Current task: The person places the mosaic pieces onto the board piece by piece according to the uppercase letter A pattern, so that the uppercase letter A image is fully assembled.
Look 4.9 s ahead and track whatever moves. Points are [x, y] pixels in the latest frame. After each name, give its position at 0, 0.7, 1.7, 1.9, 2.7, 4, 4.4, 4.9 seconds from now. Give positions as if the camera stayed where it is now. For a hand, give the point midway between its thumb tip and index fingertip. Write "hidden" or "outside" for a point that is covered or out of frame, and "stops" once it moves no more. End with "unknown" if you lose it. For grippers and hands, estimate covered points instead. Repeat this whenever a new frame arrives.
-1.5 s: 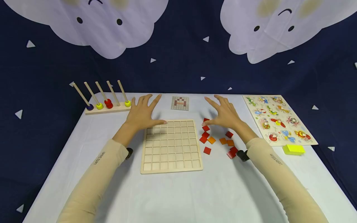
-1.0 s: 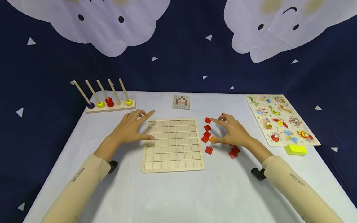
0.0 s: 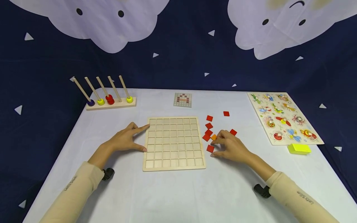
red square mosaic tile: [210, 149] [210, 149] [195, 131] [187, 127] [173, 122] stops
right hand: [212, 152] [212, 152] [197, 133] [189, 128] [174, 122] [210, 119] stops

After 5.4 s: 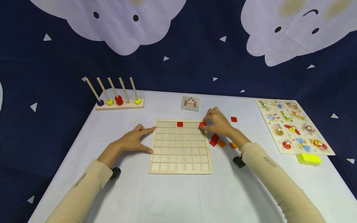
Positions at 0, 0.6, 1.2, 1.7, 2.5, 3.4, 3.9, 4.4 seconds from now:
red square mosaic tile: [202, 125] [186, 129] [176, 130] stops
right hand: [203, 127] [186, 130] [176, 132] [173, 132] [199, 131] [232, 122] [235, 122] [233, 125]

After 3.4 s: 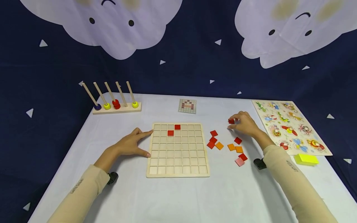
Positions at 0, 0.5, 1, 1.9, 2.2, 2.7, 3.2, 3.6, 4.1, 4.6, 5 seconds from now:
red square mosaic tile: [231, 121] [231, 123] [228, 126] [196, 131] [184, 135] [170, 136] [162, 139] stops
right hand: [229, 123] [232, 123] [230, 127] [196, 133] [184, 137] [169, 139] [163, 140] [165, 138] [201, 136] [212, 146] [212, 148]

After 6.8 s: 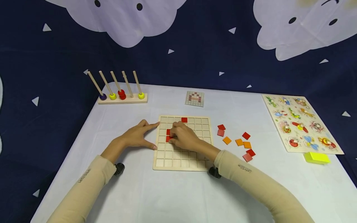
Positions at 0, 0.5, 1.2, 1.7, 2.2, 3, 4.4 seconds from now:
red square mosaic tile: [220, 133] [220, 133] [222, 132] [221, 134] [212, 135] [172, 147] [169, 146]
right hand: [171, 142] [177, 136] [220, 133] [223, 136] [213, 138] [173, 148] [207, 132]

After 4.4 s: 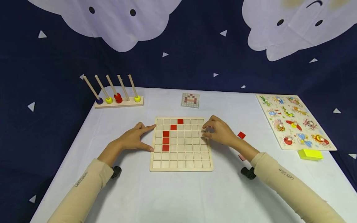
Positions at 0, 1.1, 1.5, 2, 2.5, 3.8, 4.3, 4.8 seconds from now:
red square mosaic tile: hidden [213, 126] [196, 126] [188, 127] stops
red square mosaic tile: [242, 135] [242, 135] [242, 135] [242, 135] [242, 135] [241, 134] [235, 132] [205, 133]
right hand: [203, 132] [214, 128] [197, 127] [189, 129] [191, 126] [243, 135] [237, 134] [206, 134]

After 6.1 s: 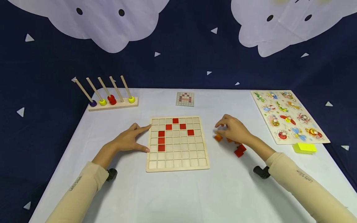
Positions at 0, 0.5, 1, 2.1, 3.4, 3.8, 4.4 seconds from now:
red square mosaic tile: [239, 153] [239, 153] [239, 152] [197, 139] [192, 139] stops
right hand: [216, 131] [238, 147] [239, 155] [199, 141] [204, 140] [235, 144] [242, 150]

